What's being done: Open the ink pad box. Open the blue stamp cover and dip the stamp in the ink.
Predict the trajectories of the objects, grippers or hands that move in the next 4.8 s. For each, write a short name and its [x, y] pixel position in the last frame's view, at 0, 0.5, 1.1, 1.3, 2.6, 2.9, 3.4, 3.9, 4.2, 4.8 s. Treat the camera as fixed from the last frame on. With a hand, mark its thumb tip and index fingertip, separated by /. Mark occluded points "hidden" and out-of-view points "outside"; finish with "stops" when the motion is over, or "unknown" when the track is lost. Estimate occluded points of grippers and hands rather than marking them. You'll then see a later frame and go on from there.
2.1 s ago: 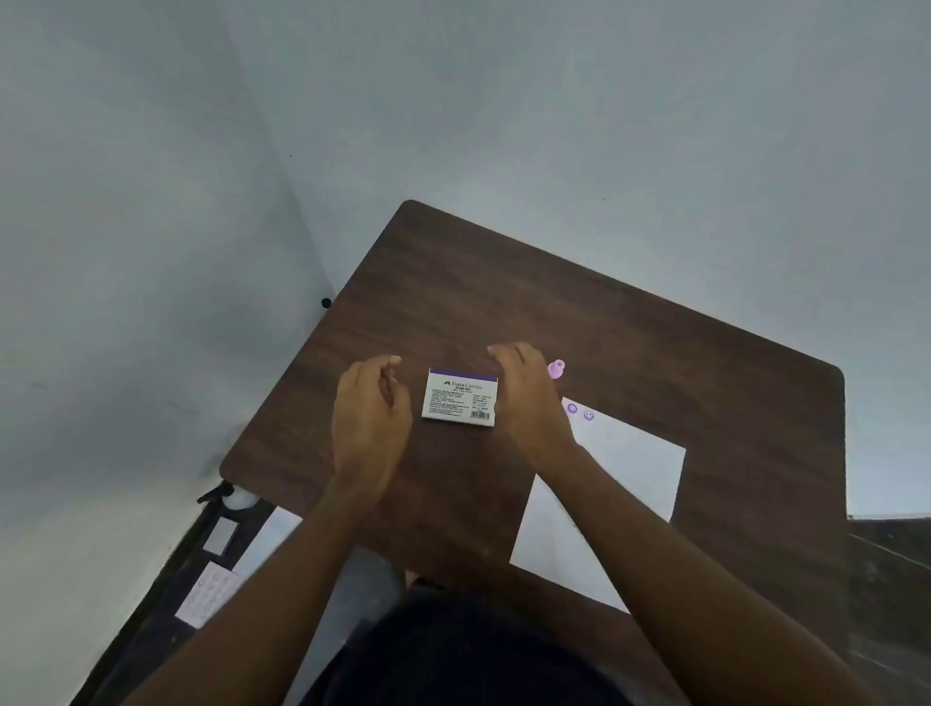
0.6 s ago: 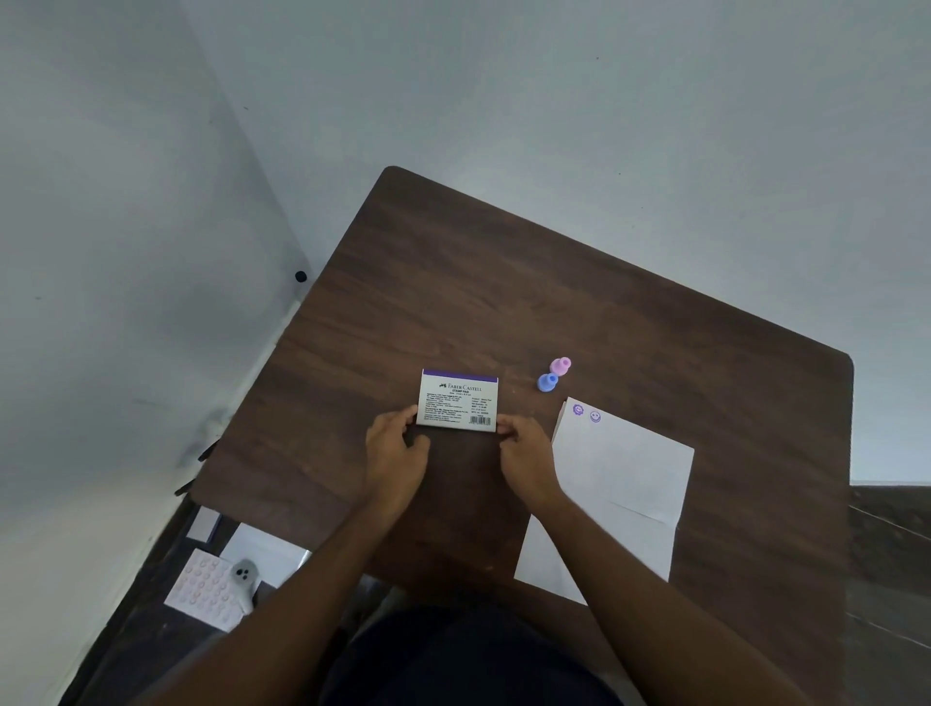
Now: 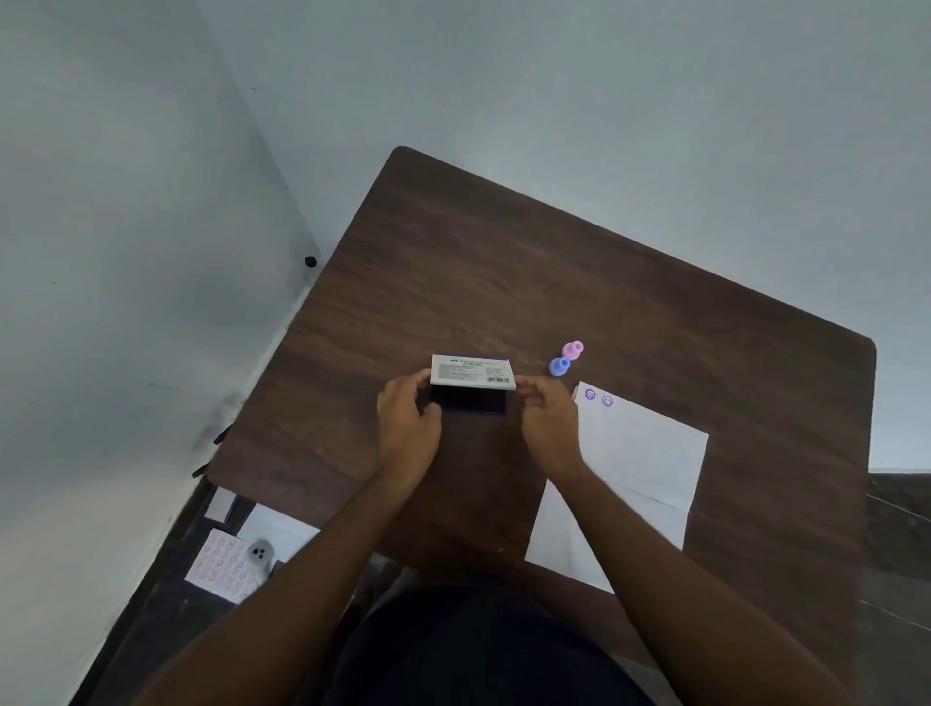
ink pad box with white hinged lid: [471, 383] [473, 361] [471, 356] [470, 357] [474, 348] stops
left hand: [429, 407]/[433, 370] [430, 364]/[430, 326] [429, 350]/[424, 326] [430, 350]/[424, 326] [515, 377]/[521, 354] [515, 377]/[518, 357] [530, 370]/[525, 350] [544, 371]/[536, 354] stops
right hand: [533, 400]/[513, 383] [518, 362]/[512, 339] [512, 353]/[510, 339] [510, 353]/[511, 337] [568, 353]/[574, 356] [579, 345]/[571, 360] [564, 359]/[562, 365] [566, 366]/[560, 366] [564, 367]/[551, 371] [557, 367]/[547, 368]

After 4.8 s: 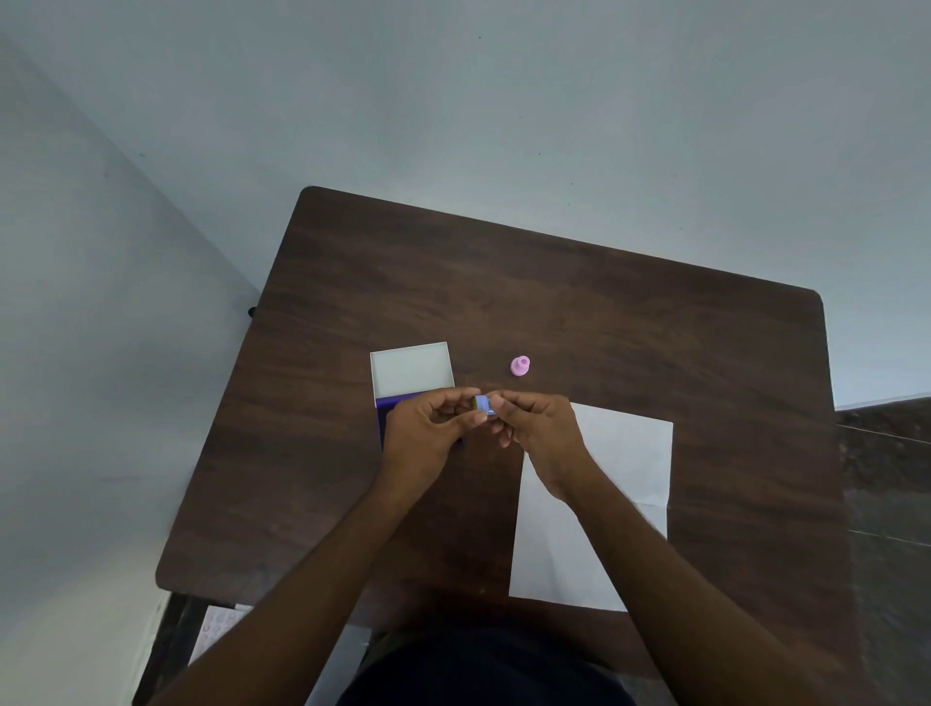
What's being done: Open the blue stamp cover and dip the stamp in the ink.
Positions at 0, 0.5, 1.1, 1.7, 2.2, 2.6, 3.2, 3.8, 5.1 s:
blue stamp: [487, 405] [488, 402] [452, 413] [450, 416] [451, 410] [455, 404] [439, 405] [407, 417] [398, 421]
blue round stamp cap: [480, 403] [426, 419] [334, 449] stops
left hand: [480, 411]/[471, 391] [427, 429]/[419, 394] [339, 459]/[329, 437] [340, 468]/[326, 440] [448, 439]/[430, 390] [454, 425]/[431, 383] [427, 431]/[405, 390] [411, 452]/[371, 413] [395, 445]/[369, 413]
right hand: [495, 397]/[486, 399] [496, 396]/[490, 394] [460, 405]/[449, 405] [455, 410]/[438, 417] [458, 406]/[432, 399] [457, 402]/[431, 391] [449, 398]/[431, 403] [400, 418]/[408, 415] [394, 444]/[392, 417]

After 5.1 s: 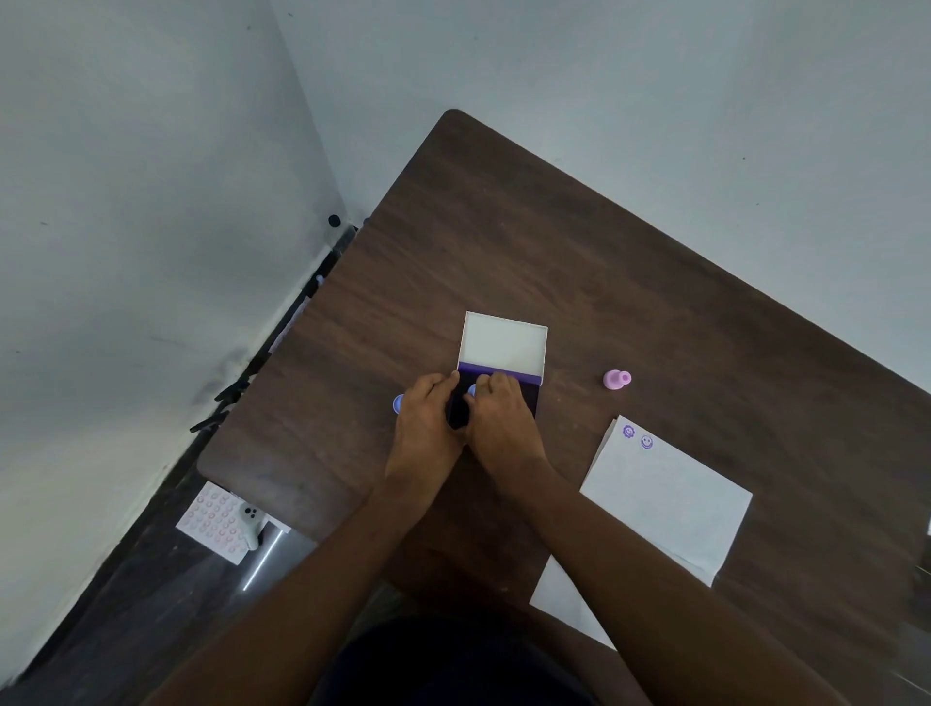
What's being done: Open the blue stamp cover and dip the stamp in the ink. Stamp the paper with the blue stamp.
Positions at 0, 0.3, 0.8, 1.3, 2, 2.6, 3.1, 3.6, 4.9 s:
blue stamp: [473, 392] [471, 391] [472, 393] [588, 429] [668, 458] [660, 455] stops
left hand: [465, 415]/[449, 374] [462, 413]/[448, 374] [467, 421]/[455, 377] [535, 449]/[531, 410] [653, 464]/[644, 430] [641, 462]/[635, 434] [641, 460]/[635, 432] stops
right hand: [463, 414]/[468, 385] [463, 412]/[467, 387] [469, 410]/[472, 392] [580, 431]/[585, 439] [660, 453]/[667, 463] [656, 454]/[660, 459] [656, 450]/[661, 455] [651, 443]/[668, 453] [651, 438]/[665, 445]

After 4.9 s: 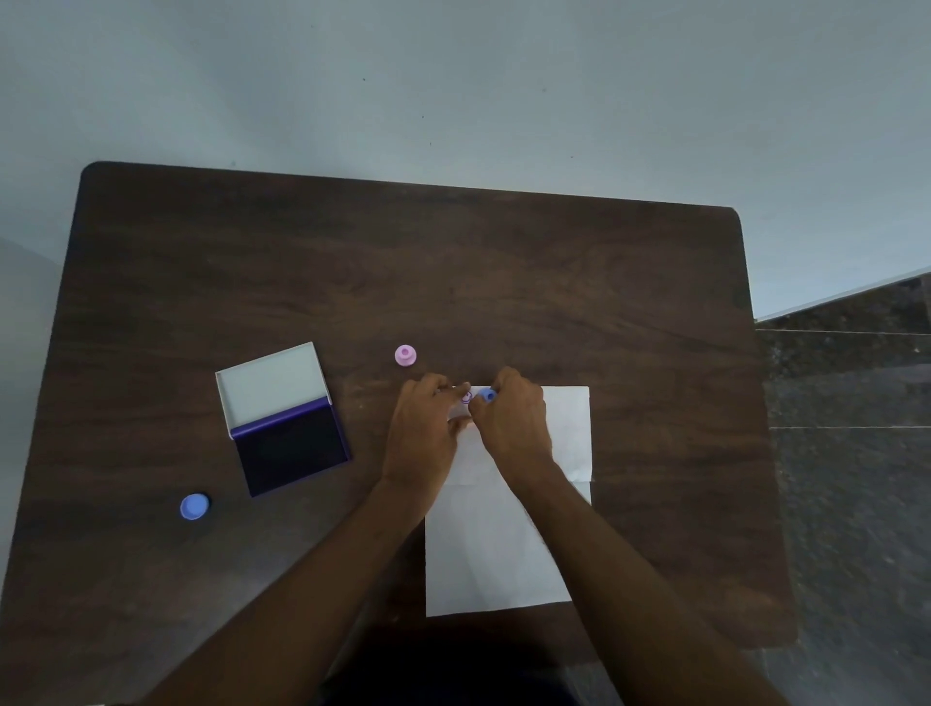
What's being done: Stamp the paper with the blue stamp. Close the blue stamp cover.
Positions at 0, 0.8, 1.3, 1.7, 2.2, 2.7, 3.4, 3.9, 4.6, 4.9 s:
blue stamp: [487, 395] [496, 416] [442, 418] [353, 453] [309, 475] [295, 478] [290, 477] [284, 482] [289, 475] [292, 482]
blue round stamp cap: [193, 507] [193, 507] [193, 507] [193, 507] [193, 507] [200, 499] [207, 493] [279, 479] [284, 472] [287, 479]
left hand: [469, 414]/[457, 387] [465, 422]/[444, 392] [388, 440]/[372, 420] [285, 487]/[277, 463] [198, 520]/[158, 500] [196, 508]/[180, 492] [208, 503]/[198, 476] [278, 500]/[263, 468] [280, 493]/[268, 465] [287, 496]/[276, 466]
right hand: [468, 392]/[488, 390] [487, 410]/[497, 417] [438, 420]/[449, 412] [355, 454]/[357, 441] [314, 477]/[318, 463] [301, 480]/[302, 462] [299, 477]/[299, 459] [294, 486]/[298, 467] [302, 477]/[301, 462] [297, 484]/[298, 467]

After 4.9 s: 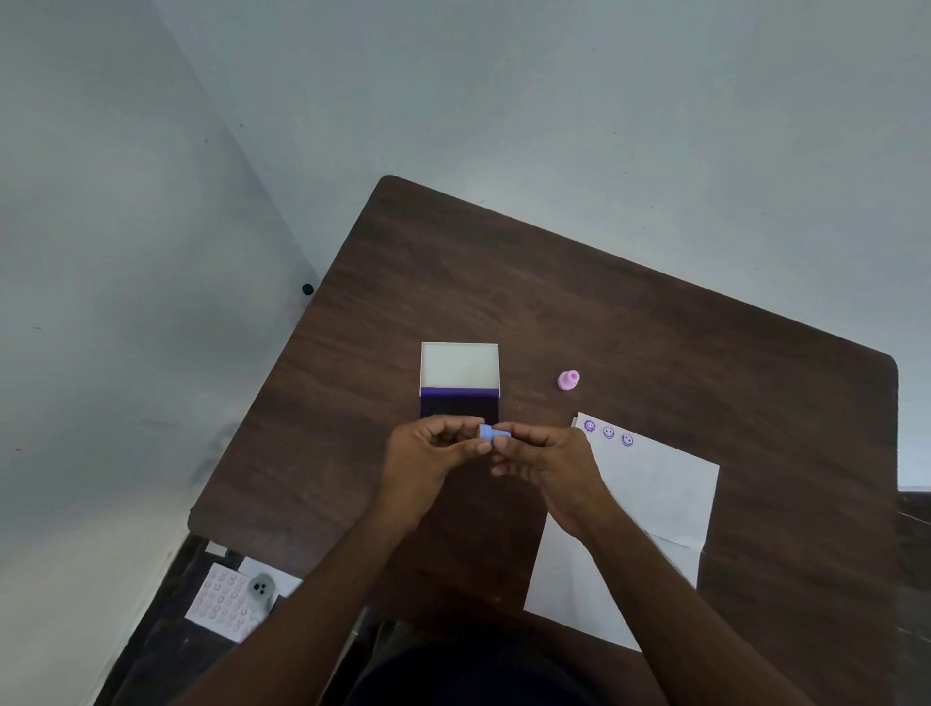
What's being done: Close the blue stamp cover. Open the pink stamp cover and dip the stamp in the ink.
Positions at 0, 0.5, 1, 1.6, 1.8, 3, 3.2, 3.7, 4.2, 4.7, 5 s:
blue stamp: [495, 434] [521, 427] [547, 379] stops
blue round stamp cap: [484, 432] [509, 426] [544, 381] stops
pink stamp: [569, 380] [569, 380] [569, 380] [569, 380] [569, 379] [580, 408] [576, 418] [580, 424] [561, 423] [479, 433] [452, 439]
pink round stamp cap: [566, 383] [566, 383] [566, 383] [566, 383] [567, 382] [567, 407] [561, 417] [558, 420] [520, 426] [395, 446] [374, 456]
left hand: [484, 444]/[479, 419] [498, 442]/[488, 404] [529, 401]/[520, 379] [523, 405]/[514, 381] [525, 407]/[517, 381] [561, 416]/[550, 396] [565, 425]/[551, 405] [565, 432]/[555, 406] [529, 438]/[519, 411] [412, 460]/[395, 434] [387, 467]/[371, 446]
right hand: [500, 436]/[492, 427] [522, 432]/[521, 415] [543, 383]/[551, 378] [558, 372]/[558, 349] [568, 374]/[571, 375] [582, 407]/[581, 401] [581, 415]/[574, 409] [585, 422]/[574, 416] [568, 419]/[559, 412] [491, 431]/[473, 424] [465, 437]/[447, 429]

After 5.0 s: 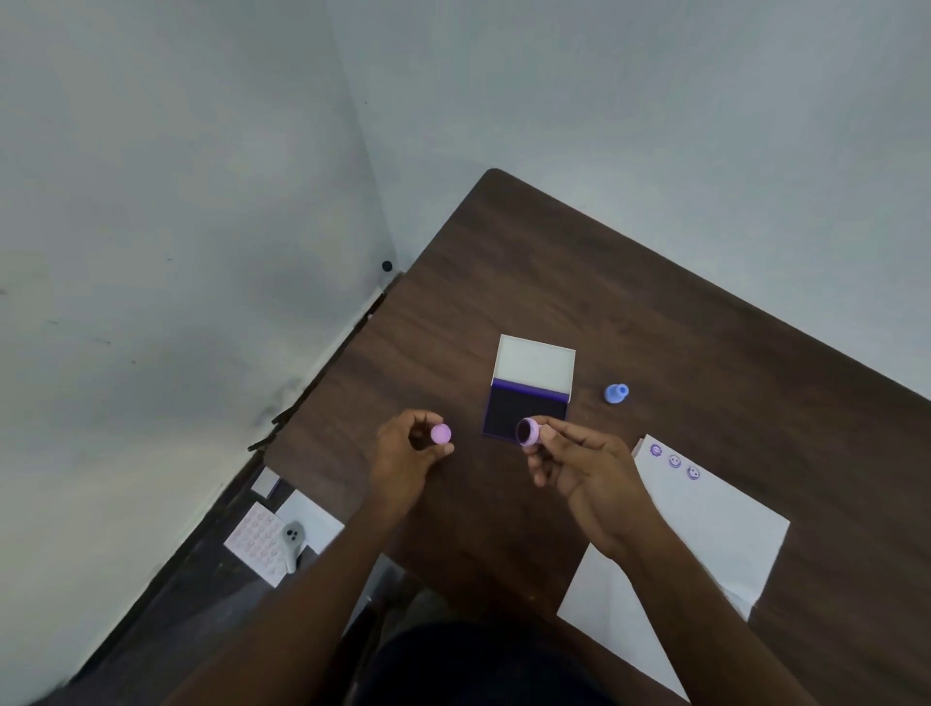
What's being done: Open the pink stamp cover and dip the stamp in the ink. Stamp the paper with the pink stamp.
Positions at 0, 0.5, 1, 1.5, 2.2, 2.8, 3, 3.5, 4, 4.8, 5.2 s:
pink stamp: [529, 432] [535, 431] [574, 431] [605, 428] [577, 412] [530, 414] [528, 413] [526, 413] [527, 413] [734, 494] [724, 490]
left hand: [452, 447]/[440, 424] [445, 448]/[436, 419] [550, 440]/[551, 405] [605, 449]/[599, 402] [579, 431]/[566, 385] [517, 441]/[507, 388] [514, 446]/[503, 384] [513, 447]/[501, 380] [510, 448]/[504, 384] [689, 478]/[693, 454] [695, 484]/[694, 453]
right hand: [543, 433]/[525, 422] [548, 432]/[525, 423] [584, 436]/[556, 425] [593, 431]/[565, 411] [584, 419]/[562, 408] [519, 434]/[529, 410] [515, 436]/[528, 406] [517, 440]/[529, 408] [519, 435]/[529, 401] [734, 491]/[724, 496] [720, 483]/[715, 493]

